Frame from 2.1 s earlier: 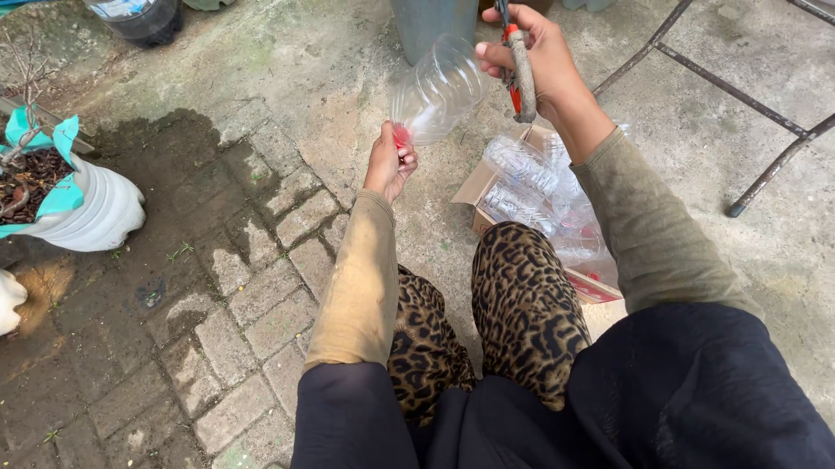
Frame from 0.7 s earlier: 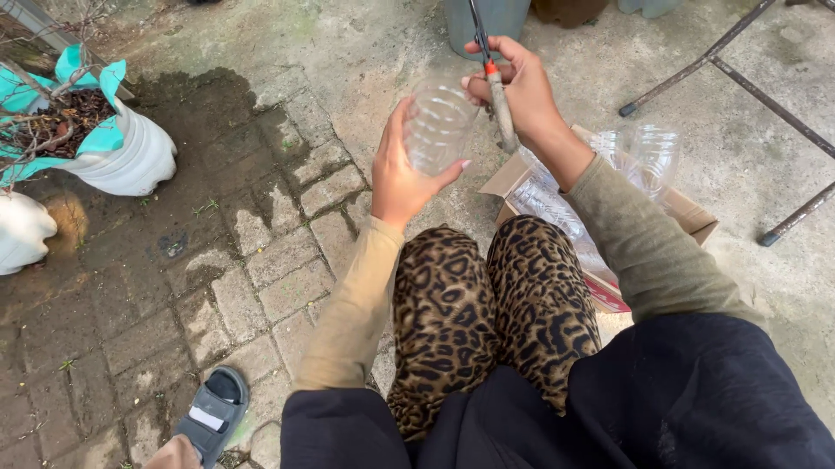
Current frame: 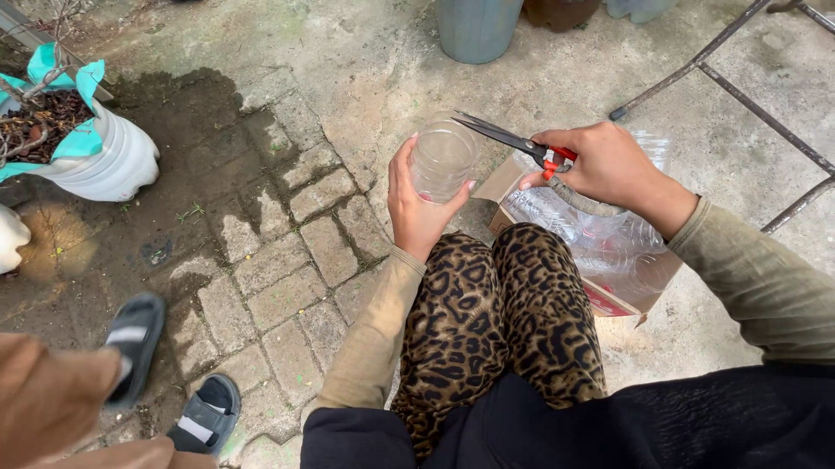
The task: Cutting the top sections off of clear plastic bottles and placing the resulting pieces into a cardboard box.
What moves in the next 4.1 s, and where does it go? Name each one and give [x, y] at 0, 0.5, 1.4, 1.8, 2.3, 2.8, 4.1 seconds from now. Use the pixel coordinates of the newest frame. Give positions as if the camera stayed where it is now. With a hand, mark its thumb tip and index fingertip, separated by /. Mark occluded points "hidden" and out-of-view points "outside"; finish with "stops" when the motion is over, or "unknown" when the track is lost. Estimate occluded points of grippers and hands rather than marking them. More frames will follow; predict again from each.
clear plastic bottle top with red cap: [442, 162] [448, 163] [462, 168] [473, 181] [474, 179] [474, 184] [489, 186]
scissors with red handles: [543, 155] [547, 159] [560, 164] [564, 171] [563, 171] [567, 169] [545, 132]
left hand: [469, 183]/[414, 134] [472, 188]/[417, 140] [483, 195]/[429, 146] [490, 207]/[443, 153] [493, 212]/[444, 154] [493, 215]/[447, 155] [517, 223]/[479, 155]
right hand: [526, 184]/[536, 140] [532, 197]/[542, 146] [543, 203]/[556, 158] [548, 209]/[559, 161] [548, 212]/[559, 164] [552, 212]/[568, 168] [517, 154]/[524, 120]

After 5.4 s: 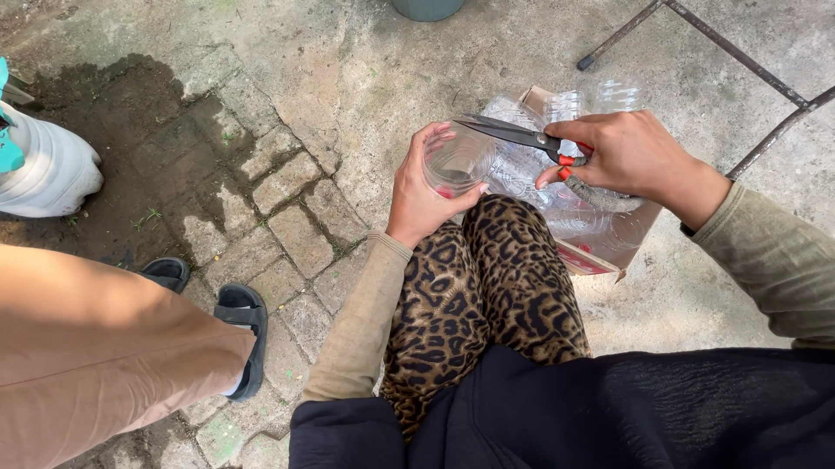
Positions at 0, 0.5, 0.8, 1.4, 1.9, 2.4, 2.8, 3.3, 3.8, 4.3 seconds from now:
clear plastic bottle top with red cap: [458, 158] [459, 162] [460, 164] [472, 179] [472, 183] [475, 186] [477, 188] [480, 193] stops
scissors with red handles: [553, 146] [558, 149] [560, 155] [556, 156] [561, 156] [563, 162] [568, 163] [565, 169] stops
left hand: [485, 187]/[443, 123] [483, 193]/[448, 128] [484, 195]/[450, 130] [490, 211]/[471, 144] [486, 217]/[474, 147] [486, 223]/[481, 156] [489, 225]/[484, 155] [490, 227]/[486, 158] stops
right hand: [546, 188]/[551, 134] [551, 194]/[558, 139] [559, 196]/[564, 145] [550, 199]/[555, 146] [555, 200]/[557, 143] [556, 199]/[559, 148] [557, 206]/[562, 154] [557, 212]/[562, 159] [560, 214]/[568, 161] [564, 212]/[570, 161]

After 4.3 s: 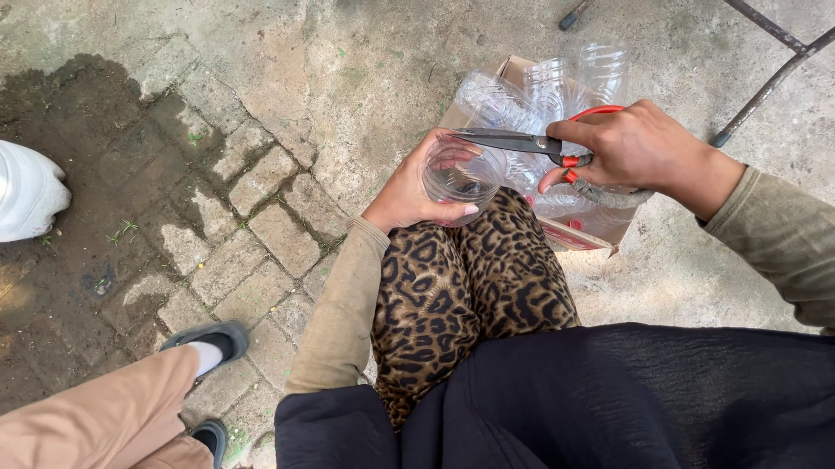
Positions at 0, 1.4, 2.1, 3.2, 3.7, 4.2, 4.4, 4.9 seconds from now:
clear plastic bottle top with red cap: [463, 179] [521, 103] [527, 117] [523, 122] [508, 82] [481, 66] stops
scissors with red handles: [553, 146] [624, 143] [637, 145] [671, 102] [587, 45] [602, 67] [598, 117] [576, 126]
left hand: [471, 211]/[466, 141] [523, 152]/[522, 74] [530, 161]/[532, 83] [519, 165]/[536, 91] [517, 144]/[493, 48] [504, 111]/[448, 28] [496, 107]/[446, 27] [493, 106]/[450, 26]
right hand: [552, 187]/[555, 131] [592, 182]/[622, 144] [607, 181]/[630, 135] [632, 111]/[636, 107] [550, 63]/[573, 31] [582, 55]/[585, 51] [556, 148]/[596, 100] [536, 163]/[581, 118]

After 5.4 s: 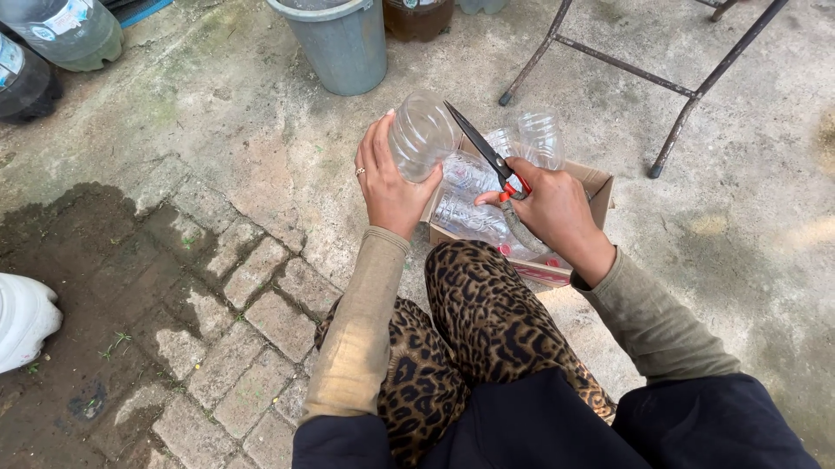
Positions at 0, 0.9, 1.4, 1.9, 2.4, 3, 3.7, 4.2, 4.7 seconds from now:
clear plastic bottle top with red cap: [423, 135] [464, 188] [462, 176] [468, 197] [467, 198] [473, 207] [473, 193] [492, 204] [484, 203]
scissors with red handles: [506, 176] [530, 146] [529, 167] [552, 173] [550, 174] [515, 151] [545, 194] [579, 207] [595, 200]
left hand: [439, 168]/[389, 113] [464, 189]/[456, 145] [481, 193]/[452, 140] [479, 218]/[480, 162] [477, 220]/[485, 168] [476, 229]/[476, 157] [489, 219]/[457, 163] [505, 234]/[492, 173] [494, 226]/[486, 170]
right hand: [479, 203]/[508, 170] [505, 159]/[516, 134] [506, 174]/[517, 144] [542, 207]/[542, 166] [541, 213]/[546, 169] [494, 165]/[496, 146] [529, 202]/[542, 184] [567, 239]/[577, 197] [571, 207]/[581, 189]

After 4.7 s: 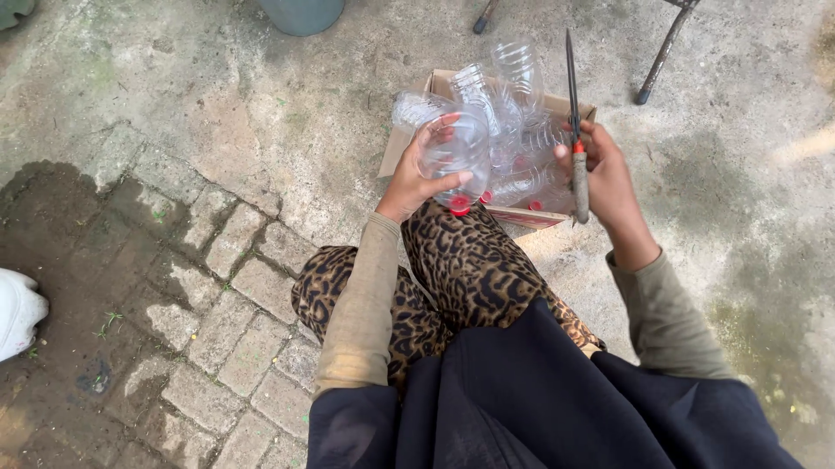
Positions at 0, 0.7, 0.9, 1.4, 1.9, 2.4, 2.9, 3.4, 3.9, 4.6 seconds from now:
clear plastic bottle top with red cap: [455, 156] [465, 176] [469, 181] [472, 188] [471, 190] [473, 196] [473, 201] [470, 196] [472, 151] [464, 154]
scissors with red handles: [577, 141] [557, 153] [558, 154] [562, 162] [560, 167] [560, 165] [560, 170] [556, 164] [543, 127] [550, 180]
left hand: [469, 182]/[455, 117] [470, 202]/[478, 137] [473, 211]/[480, 144] [470, 217]/[485, 161] [468, 218]/[487, 161] [465, 225]/[493, 169] [462, 226]/[489, 171] [460, 221]/[489, 159] [470, 190]/[459, 114] [483, 183]/[444, 119]
right hand: [551, 152]/[562, 129] [549, 199]/[557, 144] [558, 206]/[557, 143] [562, 211]/[553, 152] [561, 216]/[558, 160] [559, 217]/[556, 158] [562, 217]/[551, 162] [550, 210]/[550, 167] [516, 140]/[535, 109] [529, 217]/[553, 169]

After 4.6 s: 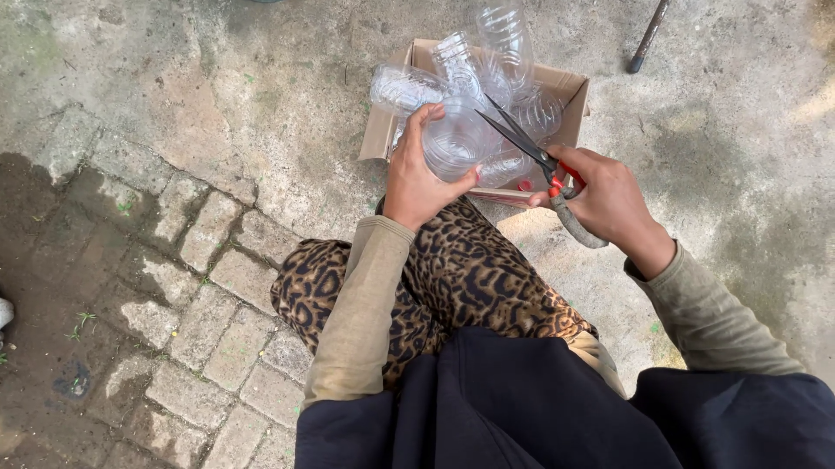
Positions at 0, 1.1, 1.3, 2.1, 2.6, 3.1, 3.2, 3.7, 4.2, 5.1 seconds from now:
clear plastic bottle top with red cap: [457, 141] [457, 147] [459, 154] [457, 168] [458, 171] [457, 173] [456, 172] [409, 113] [435, 84] [494, 137]
scissors with red handles: [548, 165] [556, 146] [553, 147] [544, 144] [543, 146] [544, 145] [545, 142] [653, 116] [582, 220] [560, 246]
left hand: [477, 171]/[433, 102] [478, 180]/[446, 109] [475, 186]/[455, 118] [462, 203]/[462, 131] [462, 207]/[468, 140] [460, 209]/[470, 148] [458, 209]/[470, 147] [438, 151]/[400, 81] [455, 100]/[398, 44] [470, 130]/[469, 127]
right hand: [527, 206]/[550, 153] [539, 192]/[561, 141] [543, 186]/[556, 131] [550, 187]/[548, 127] [547, 197]/[547, 129] [552, 194]/[550, 128] [553, 188]/[551, 122] [602, 123]/[619, 109] [565, 227]/[588, 220] [486, 191]/[521, 88]

